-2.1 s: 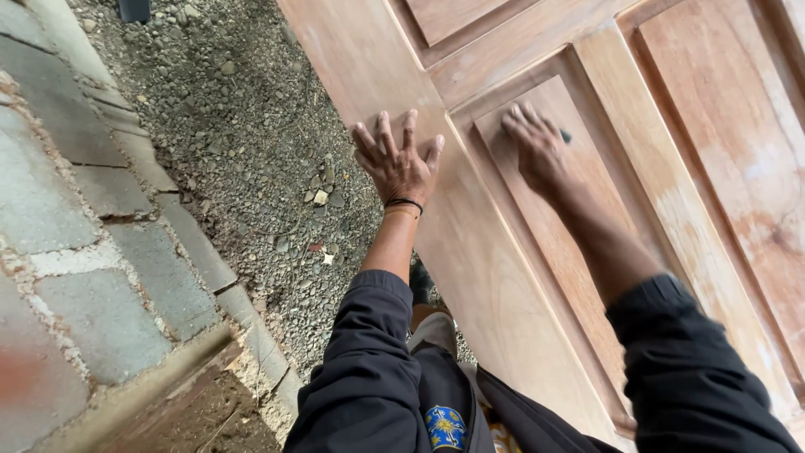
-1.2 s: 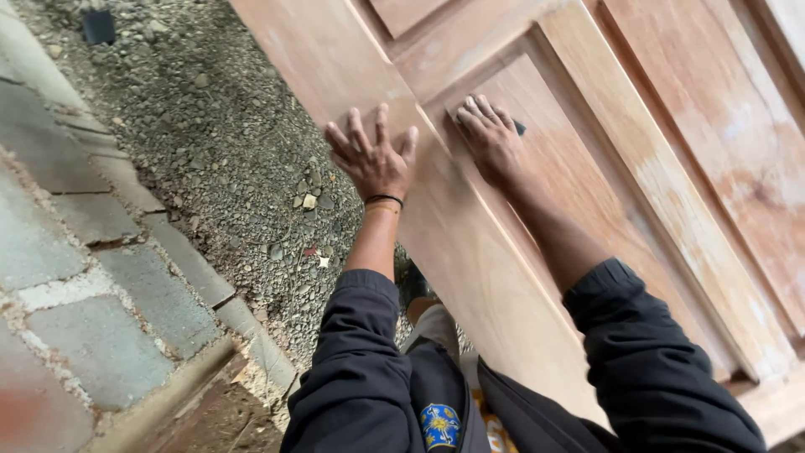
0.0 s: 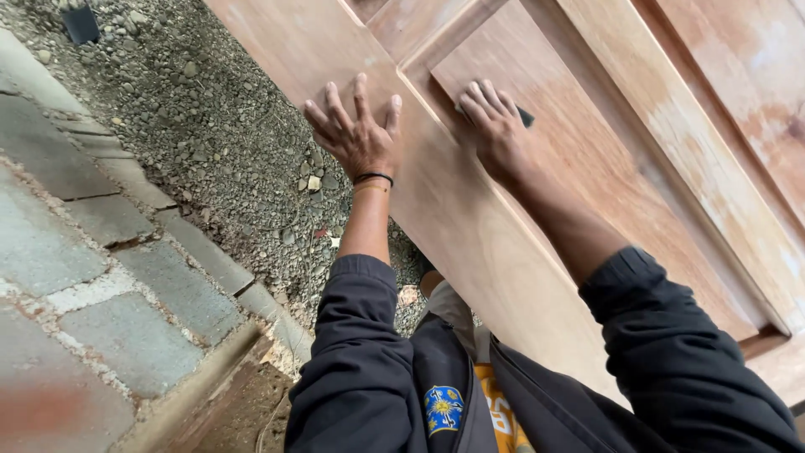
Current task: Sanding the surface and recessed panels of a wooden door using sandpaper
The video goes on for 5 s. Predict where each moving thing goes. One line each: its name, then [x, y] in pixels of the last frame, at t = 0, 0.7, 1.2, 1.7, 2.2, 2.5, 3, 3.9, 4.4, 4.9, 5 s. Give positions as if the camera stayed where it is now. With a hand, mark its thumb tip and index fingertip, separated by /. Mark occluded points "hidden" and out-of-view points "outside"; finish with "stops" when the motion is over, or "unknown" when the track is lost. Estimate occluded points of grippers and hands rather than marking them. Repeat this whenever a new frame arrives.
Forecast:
dark folded sandpaper: [513, 116] [570, 160] [551, 112] [550, 104] [559, 103] [624, 180] [636, 184] [539, 35] [550, 82] [555, 137] [508, 80]
right hand: [475, 131]/[467, 108] [538, 166]/[519, 143] [521, 128]/[502, 108] [522, 114]/[504, 93] [532, 111]/[513, 87] [592, 181]/[575, 157] [599, 188]/[589, 157] [506, 39]/[490, 21] [504, 95]/[496, 74] [517, 148]/[499, 132] [469, 94]/[455, 78]

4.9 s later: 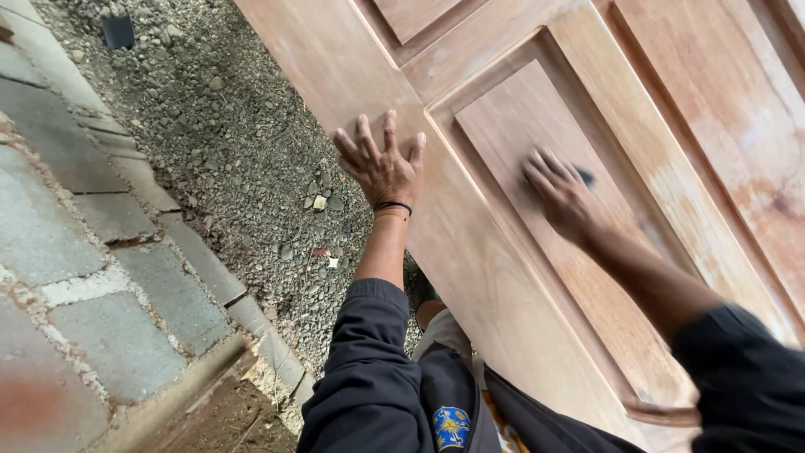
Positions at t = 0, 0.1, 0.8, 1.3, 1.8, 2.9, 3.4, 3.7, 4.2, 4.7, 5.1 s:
dark folded sandpaper: [574, 175] [534, 119] [500, 116] [538, 191] [568, 286] [542, 234] [528, 209] [573, 276] [567, 290] [599, 295] [599, 262]
left hand: [420, 136]/[388, 113] [420, 134]/[388, 112] [423, 130]/[393, 106] [413, 30]/outside [446, 11]/outside outside outside outside outside outside outside
right hand: [537, 181]/[522, 165] [497, 128]/[485, 112] [464, 126]/[452, 101] [497, 192]/[506, 153] [550, 278]/[557, 239] [540, 220]/[567, 236] [529, 200]/[561, 204] [573, 260]/[593, 273] [570, 276]/[587, 292] [603, 278]/[624, 295] [609, 240]/[626, 256]

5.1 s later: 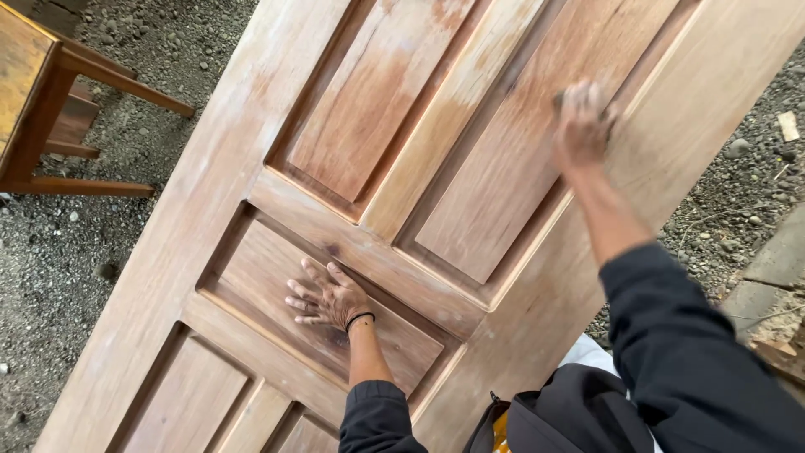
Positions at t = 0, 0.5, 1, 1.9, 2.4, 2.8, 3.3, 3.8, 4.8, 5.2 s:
dark folded sandpaper: [582, 111] [572, 108] [548, 130] [517, 157] [517, 142] [535, 81] [568, 43] [595, 20] outside outside
left hand: [329, 267]/[302, 263] [329, 264]/[304, 262] [329, 265]/[304, 263] [328, 267]/[302, 263] [328, 268]/[302, 264] [327, 264]/[302, 262] [327, 264]/[303, 263] [381, 180]/[350, 177] stops
right hand: [554, 110]/[567, 91] [557, 117]/[553, 91] [541, 138]/[532, 111] [512, 152]/[506, 122] [514, 139]/[506, 109] [524, 95]/[516, 65] [551, 57]/[546, 31] [580, 34]/[566, 0] outside [600, 1]/outside

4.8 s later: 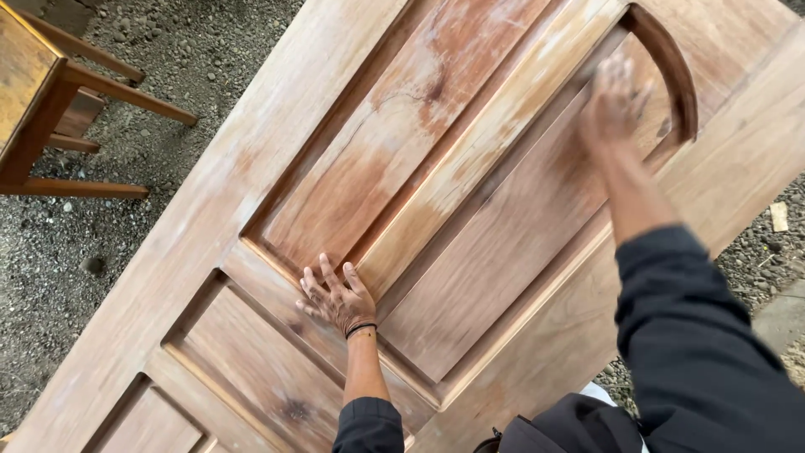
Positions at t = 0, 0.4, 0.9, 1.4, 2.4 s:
dark folded sandpaper: [611, 88] [603, 114] [572, 160] [587, 145] [601, 137]
right hand: [618, 114]/[602, 65] [590, 121]/[587, 90] [566, 167]/[563, 135] [586, 145]/[582, 111] [582, 129]/[604, 109]

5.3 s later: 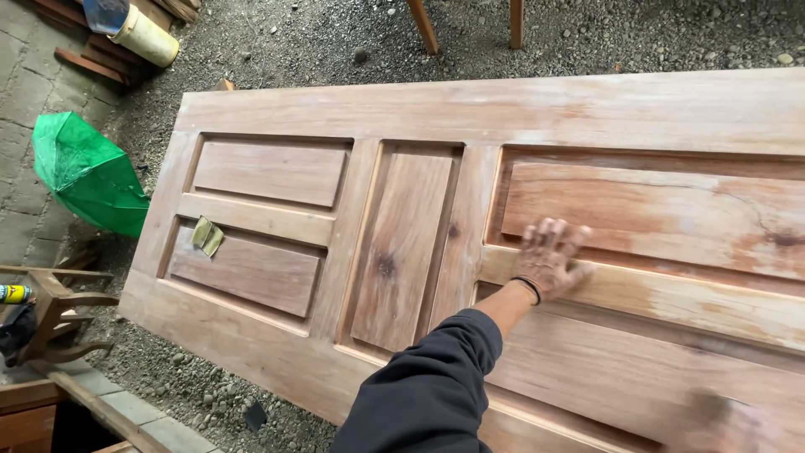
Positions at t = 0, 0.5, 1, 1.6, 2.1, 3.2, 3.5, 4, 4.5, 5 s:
dark folded sandpaper: hidden hidden [802, 436] [764, 422] outside outside [732, 409] [664, 435] outside outside
left hand: [592, 270]/[584, 231] [577, 253]/[566, 218] [579, 249]/[570, 217] [581, 249]/[572, 216] [574, 252]/[568, 223] [577, 250]/[568, 220] stops

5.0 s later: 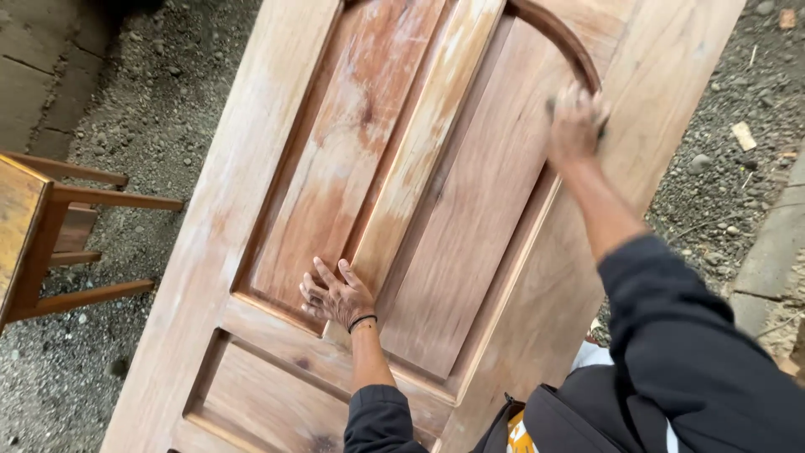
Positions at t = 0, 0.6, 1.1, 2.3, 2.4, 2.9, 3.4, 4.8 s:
dark folded sandpaper: [576, 115] [550, 162] [540, 206] [542, 181] [562, 116] [512, 166] [484, 208] [449, 220]
left hand: [342, 262]/[317, 261] [342, 262]/[317, 261] [343, 263]/[316, 262] [342, 264]/[316, 262] [344, 264]/[316, 262] [345, 264]/[318, 262] [345, 263]/[318, 262] [418, 294]/[401, 296]
right hand: [553, 118]/[556, 100] [540, 158]/[534, 139] [534, 204]/[527, 181] [537, 176]/[525, 157] [546, 112]/[541, 99] [502, 158]/[496, 144] [480, 208]/[462, 190] [458, 224]/[433, 221]

